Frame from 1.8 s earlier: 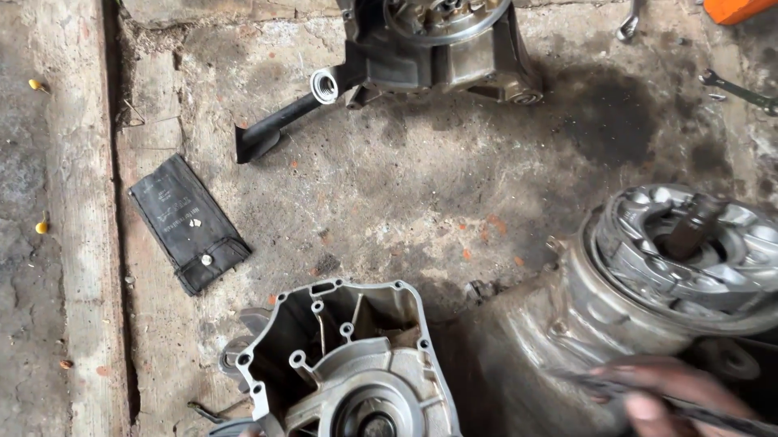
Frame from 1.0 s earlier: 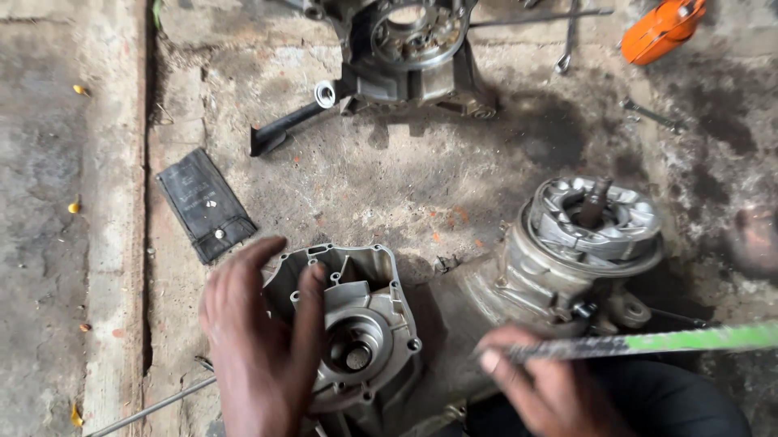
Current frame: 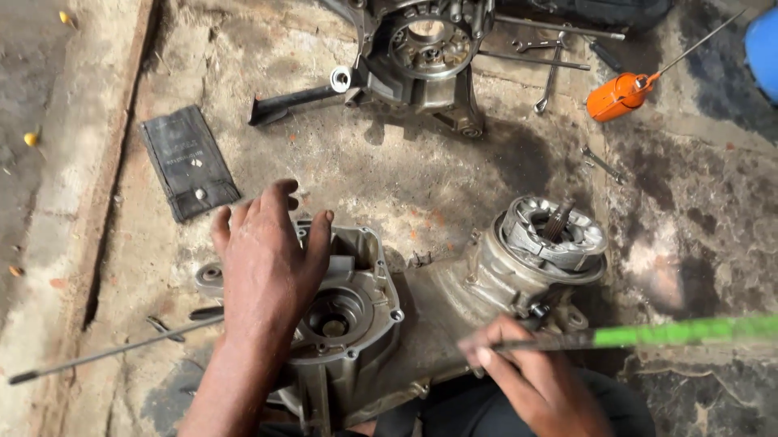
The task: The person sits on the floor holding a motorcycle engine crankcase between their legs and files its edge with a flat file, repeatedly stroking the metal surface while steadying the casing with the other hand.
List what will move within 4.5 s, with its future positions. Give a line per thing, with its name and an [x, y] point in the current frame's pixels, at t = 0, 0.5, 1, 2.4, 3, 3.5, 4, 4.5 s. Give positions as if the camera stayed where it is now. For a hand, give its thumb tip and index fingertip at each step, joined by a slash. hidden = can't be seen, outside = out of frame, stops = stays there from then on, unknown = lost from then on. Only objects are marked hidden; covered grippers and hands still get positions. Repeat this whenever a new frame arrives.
green and silver hacksaw blade: [626, 336] [625, 333] [620, 306] [563, 258] [573, 280] [596, 280] [590, 291] [585, 234]
left hand: [327, 217]/[289, 184] [329, 219]/[295, 188] [331, 227]/[296, 194] [333, 239]/[295, 212] [351, 258]/[307, 224] [347, 266]/[307, 226] [346, 269]/[306, 232] [347, 269]/[313, 233]
right hand: [478, 344]/[467, 345] [471, 332]/[461, 334] [474, 323]/[462, 327] [465, 312]/[460, 317] [464, 311]/[458, 318] [463, 315]/[454, 318] [451, 317]/[451, 317] [456, 301]/[461, 311]

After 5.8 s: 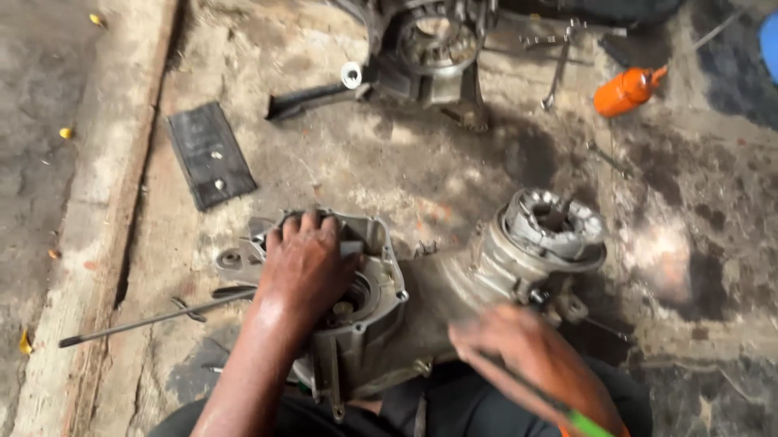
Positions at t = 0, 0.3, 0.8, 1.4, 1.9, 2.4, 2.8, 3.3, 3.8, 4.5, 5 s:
green and silver hacksaw blade: [576, 420] [536, 404] [515, 407] [571, 390] [539, 203] [559, 225] [550, 221] [538, 209] [540, 201] [522, 227] [519, 232]
right hand: [470, 350]/[454, 329] [467, 348]/[452, 332] [461, 351]/[450, 339] [463, 342]/[445, 330] [444, 315]/[443, 308] [431, 324]/[429, 314] [434, 314]/[435, 307] [430, 309]/[433, 306] [428, 310]/[428, 305] [418, 319]/[414, 316] [418, 308]/[416, 306]

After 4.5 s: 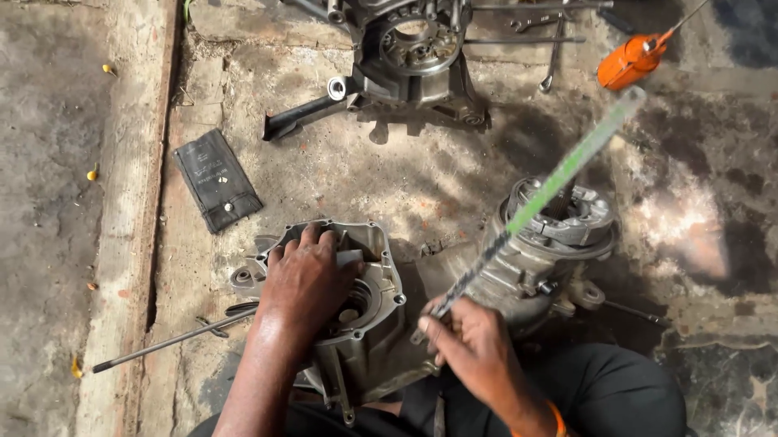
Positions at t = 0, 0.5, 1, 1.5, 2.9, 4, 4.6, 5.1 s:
green and silver hacksaw blade: [525, 216] [524, 221] [521, 235] [550, 251] [515, 221] [528, 214] [519, 215] [546, 242]
right hand: [426, 321]/[423, 317] [426, 310]/[424, 307] [423, 319]/[423, 317] [426, 309]/[429, 313] [416, 320]/[417, 324] [427, 312]/[430, 311] [426, 313]/[430, 310] [433, 330]/[434, 329]

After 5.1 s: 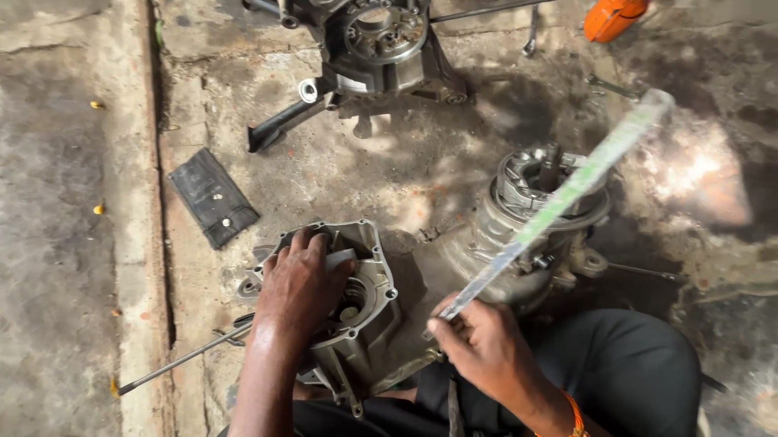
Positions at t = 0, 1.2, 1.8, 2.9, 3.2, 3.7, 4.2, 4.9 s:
green and silver hacksaw blade: [542, 221] [638, 361] [624, 363] [676, 286] [654, 258] [634, 273] [702, 305] [701, 315]
left hand: [353, 265]/[325, 239] [357, 265]/[328, 244] [354, 265]/[327, 244] [354, 268]/[320, 243] [353, 266]/[320, 245] [343, 268]/[312, 255] [347, 272]/[321, 261] [353, 276]/[323, 245]
right hand: [437, 323]/[439, 321] [459, 344]/[460, 337] [453, 345]/[456, 336] [479, 317]/[479, 312] [479, 311]/[481, 308] [468, 327]/[470, 320] [498, 318]/[499, 315] [498, 314]/[502, 310]

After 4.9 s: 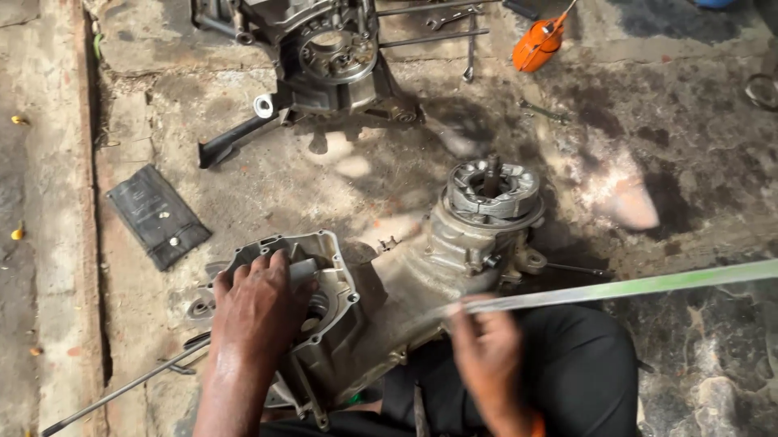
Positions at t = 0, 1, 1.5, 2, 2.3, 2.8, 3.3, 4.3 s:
green and silver hacksaw blade: [620, 289] [613, 292] [575, 293] [553, 305] [549, 310] [594, 295] [558, 315] [492, 268]
left hand: [313, 286]/[279, 258] [313, 288]/[279, 256] [316, 288]/[282, 259] [316, 286]/[283, 255] [316, 285]/[280, 260] [319, 283]/[279, 266] [316, 283]/[276, 263] [298, 266]/[270, 248]
right hand: [455, 310]/[458, 306] [445, 318]/[448, 316] [432, 318]/[435, 317] [414, 335]/[417, 328] [414, 334]/[417, 329] [431, 322]/[431, 316] [413, 335]/[418, 327] [429, 370]/[429, 363]

